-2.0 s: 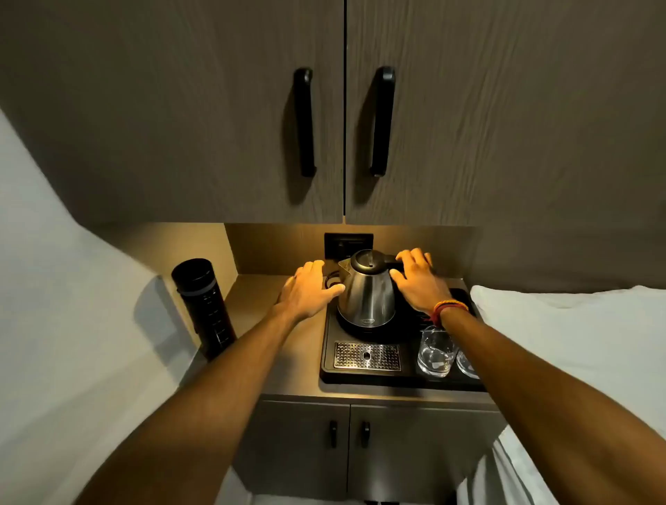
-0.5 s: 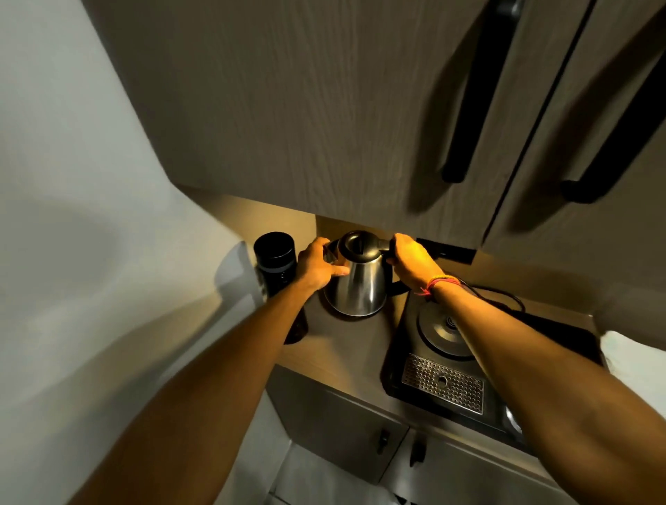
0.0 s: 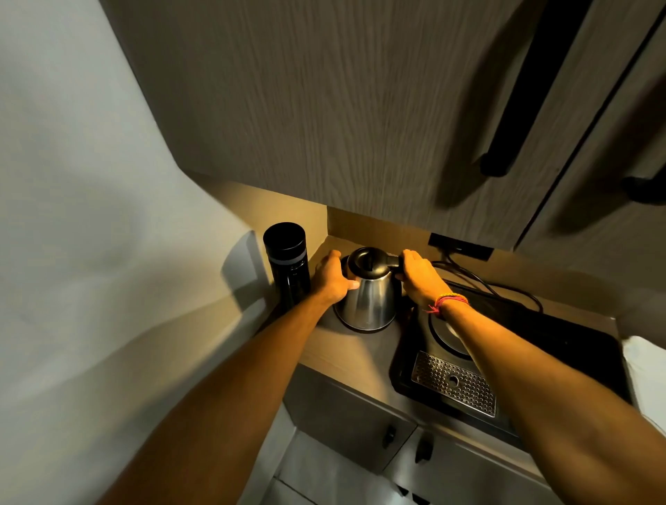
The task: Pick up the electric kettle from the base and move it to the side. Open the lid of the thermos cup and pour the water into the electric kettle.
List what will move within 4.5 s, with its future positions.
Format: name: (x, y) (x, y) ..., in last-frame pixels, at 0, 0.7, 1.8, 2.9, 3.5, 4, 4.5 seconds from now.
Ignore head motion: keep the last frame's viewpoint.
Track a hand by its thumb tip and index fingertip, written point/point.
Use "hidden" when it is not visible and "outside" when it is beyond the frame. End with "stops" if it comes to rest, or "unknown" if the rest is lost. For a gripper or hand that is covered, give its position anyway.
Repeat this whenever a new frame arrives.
stainless steel electric kettle: (367, 292) (360, 303) (363, 294) (366, 296) (380, 297) stops
tall black thermos cup: (291, 279) (294, 289) (292, 287) (298, 289) (307, 279) (294, 275) (293, 272)
round black thermos lid: (285, 241) (286, 240) (339, 339) stops
left hand: (357, 286)/(338, 258) (295, 248)/(289, 210) (345, 353)/(333, 326) (325, 279)/(295, 255) (350, 284)/(323, 252) (339, 281)/(327, 248) (342, 283)/(327, 243)
right hand: (399, 275)/(405, 272) (292, 288)/(298, 250) (362, 262)/(383, 259) (420, 284)/(421, 273) (431, 267)/(415, 277) (407, 264)/(405, 282) (402, 265)/(404, 262)

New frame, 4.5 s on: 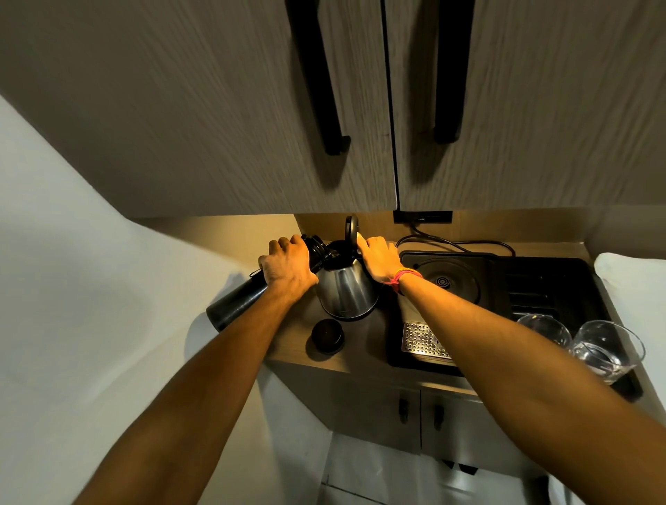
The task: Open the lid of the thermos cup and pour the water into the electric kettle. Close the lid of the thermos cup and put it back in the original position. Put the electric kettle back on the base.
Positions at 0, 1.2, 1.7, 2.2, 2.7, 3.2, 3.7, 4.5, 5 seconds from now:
stainless steel electric kettle: (347, 282) (342, 283) (334, 284) (335, 287) (335, 293) (327, 290) stops
tall black thermos cup: (266, 283) (290, 288) (278, 291) (274, 289) (274, 289) (274, 289) (274, 293) (277, 293) (275, 287)
round black thermos lid: (328, 335) (328, 335) (328, 335) (328, 335) (328, 335) (321, 341) (260, 244) (254, 251) (256, 251)
left hand: (312, 280)/(290, 248) (315, 268)/(285, 250) (292, 276)/(259, 264) (327, 267)/(316, 230) (328, 291)/(318, 251) (289, 334)/(268, 316) (289, 291)/(259, 265) (287, 288)/(256, 272) (348, 301)/(329, 263)
right hand: (361, 249)/(365, 245) (367, 259)/(358, 233) (331, 253)/(355, 248) (339, 254)/(343, 234) (332, 272)/(334, 254) (324, 352)/(308, 323) (251, 265)/(248, 227) (248, 277)/(242, 232) (360, 275)/(362, 241)

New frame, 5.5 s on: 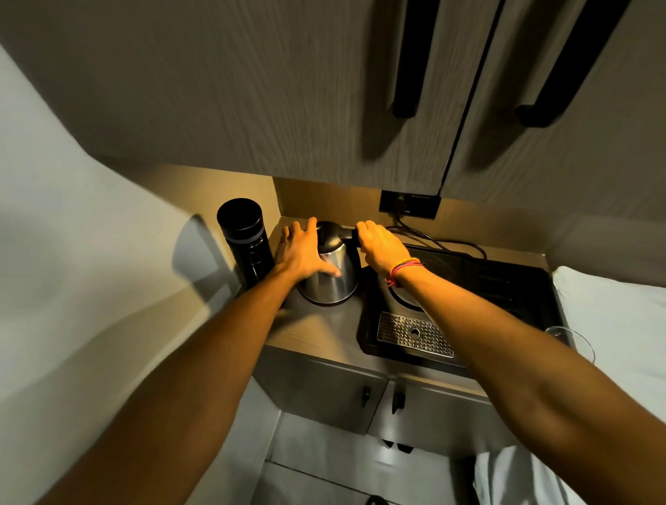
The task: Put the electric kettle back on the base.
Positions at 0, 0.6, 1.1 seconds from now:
stainless steel electric kettle: (330, 264) (399, 242) (443, 266)
left hand: (340, 275)/(313, 224) (413, 250)/(382, 200) (458, 273)/(429, 218)
right hand: (370, 248)/(363, 239) (444, 222)/(437, 213) (495, 249)/(482, 235)

